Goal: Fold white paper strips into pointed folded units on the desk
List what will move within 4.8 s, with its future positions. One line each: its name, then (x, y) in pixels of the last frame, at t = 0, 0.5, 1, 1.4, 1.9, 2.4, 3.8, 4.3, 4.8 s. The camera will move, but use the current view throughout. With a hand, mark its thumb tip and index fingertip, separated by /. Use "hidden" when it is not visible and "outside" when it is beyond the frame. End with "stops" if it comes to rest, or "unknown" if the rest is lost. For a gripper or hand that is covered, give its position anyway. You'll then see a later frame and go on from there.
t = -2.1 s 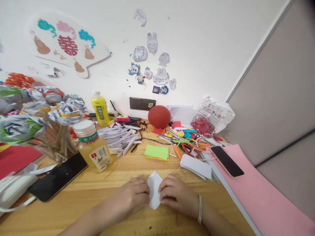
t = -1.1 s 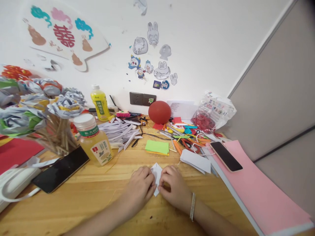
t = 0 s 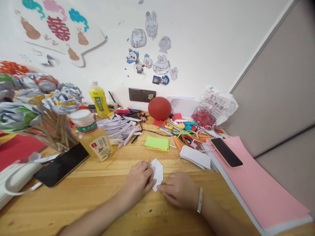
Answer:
white paper strip: (157, 174) (157, 173) (156, 173) (157, 171) (156, 169) (157, 169) (156, 169) (151, 186) (157, 175)
left hand: (154, 179)/(151, 182) (153, 180)/(150, 180) (147, 173)/(155, 163) (147, 170)/(148, 171) (149, 171)/(146, 176) (148, 169)/(147, 172) (141, 177)/(148, 172) (149, 188)/(155, 167) (148, 177)/(148, 174)
right hand: (163, 192)/(159, 192) (159, 197)/(154, 193) (163, 189)/(161, 192) (163, 177)/(166, 176) (164, 174)/(164, 177) (163, 171)/(166, 175) (167, 172)/(166, 168) (154, 197)/(148, 190) (162, 182)/(165, 175)

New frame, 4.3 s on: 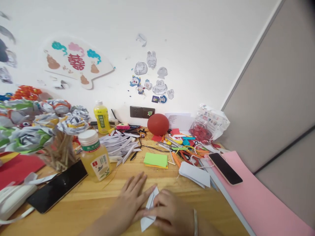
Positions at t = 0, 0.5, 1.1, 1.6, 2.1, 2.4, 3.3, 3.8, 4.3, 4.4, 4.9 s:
white paper strip: (150, 209) (157, 196) (154, 193) (156, 188) (155, 189) (156, 188) (157, 192) (155, 193) (155, 194) (154, 195) (156, 199)
left hand: (148, 211)/(154, 186) (147, 198)/(147, 195) (146, 194)/(144, 197) (148, 191)/(146, 195) (147, 189)/(145, 193) (146, 198)/(149, 195) (146, 196)/(150, 198) (149, 193)/(146, 201) (148, 193)/(146, 194) (149, 196)/(147, 197) (150, 198)/(145, 206)
right hand: (153, 222)/(147, 214) (161, 204)/(164, 196) (164, 193)/(165, 198) (163, 193)/(164, 194) (161, 190)/(165, 194) (161, 191)/(165, 193) (161, 198)/(160, 192) (161, 193)/(161, 196) (160, 194)/(162, 192) (158, 195)/(161, 194) (158, 199)/(160, 205)

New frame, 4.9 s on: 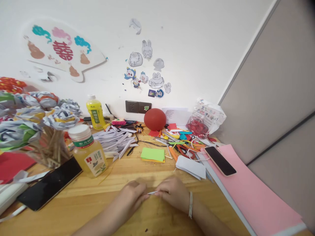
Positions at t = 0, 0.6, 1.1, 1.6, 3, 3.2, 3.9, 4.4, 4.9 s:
white paper strip: (153, 193) (153, 185) (154, 186) (114, 154) stops
white paper strip: hidden hidden hidden hidden (160, 185) (157, 186) (154, 192) (151, 189) (151, 188)
left hand: (147, 191)/(142, 200) (145, 188)/(135, 195) (141, 189)/(139, 199) (114, 167)/(120, 157) (151, 203)/(147, 202) (145, 194)/(144, 203) (150, 205)/(152, 206) (147, 232)/(157, 201) (147, 231)/(157, 200)
right hand: (155, 192)/(157, 197) (170, 179)/(165, 179) (164, 180)/(164, 188) (164, 180)/(158, 168) (151, 196)/(153, 202) (154, 198)/(155, 200) (159, 195)/(157, 198) (158, 188)/(156, 189) (159, 186)/(156, 188)

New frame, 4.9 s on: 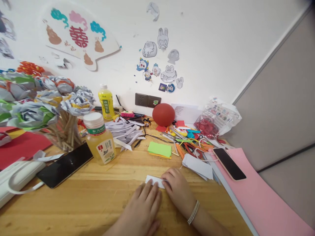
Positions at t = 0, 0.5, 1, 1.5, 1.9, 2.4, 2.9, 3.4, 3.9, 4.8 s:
white paper strip: (156, 182) (157, 181) (157, 180) (158, 181) (160, 182) (161, 186) (164, 200) (157, 185) (155, 178) (155, 184)
left hand: (150, 221)/(162, 194) (151, 219)/(162, 194) (150, 221)/(162, 194) (147, 220)/(160, 194) (146, 218)/(158, 193) (152, 189)/(155, 185) (157, 194)/(163, 186) (151, 184)/(152, 187) (154, 192)/(152, 198) (156, 196)/(153, 200)
right hand: (164, 181)/(161, 182) (164, 180)/(162, 182) (165, 181)/(162, 182) (162, 185)/(162, 180) (174, 187)/(172, 179) (170, 194)/(169, 186) (173, 185)/(169, 185) (165, 190)/(160, 194) (159, 191)/(158, 192) (158, 200)/(162, 195)

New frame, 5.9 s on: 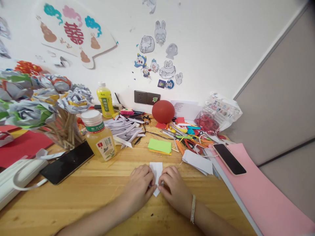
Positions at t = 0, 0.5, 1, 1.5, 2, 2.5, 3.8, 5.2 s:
left hand: (154, 184)/(153, 186) (154, 185)/(153, 186) (155, 185)/(152, 186) (155, 186)/(152, 186) (150, 178)/(145, 174) (156, 182)/(161, 177) (153, 189)/(159, 189) (156, 179)/(155, 183)
right hand: (160, 185)/(161, 187) (159, 199)/(157, 201) (162, 204)/(160, 205) (166, 197)/(158, 194) (162, 200)/(153, 199) (163, 184)/(162, 177) (161, 185)/(157, 185) (162, 182)/(163, 182)

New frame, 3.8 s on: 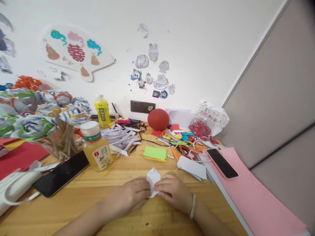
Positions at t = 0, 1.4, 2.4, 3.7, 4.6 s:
white paper strip: (154, 182) (154, 181) (155, 181) (154, 180) (159, 177)
left hand: (149, 197)/(154, 197) (152, 187)/(150, 191) (153, 190)/(150, 190) (151, 188)/(150, 186) (142, 180)/(156, 168)
right hand: (157, 193)/(152, 193) (157, 190)/(158, 190) (156, 196)/(158, 200) (154, 205)/(154, 205) (158, 194)/(162, 187)

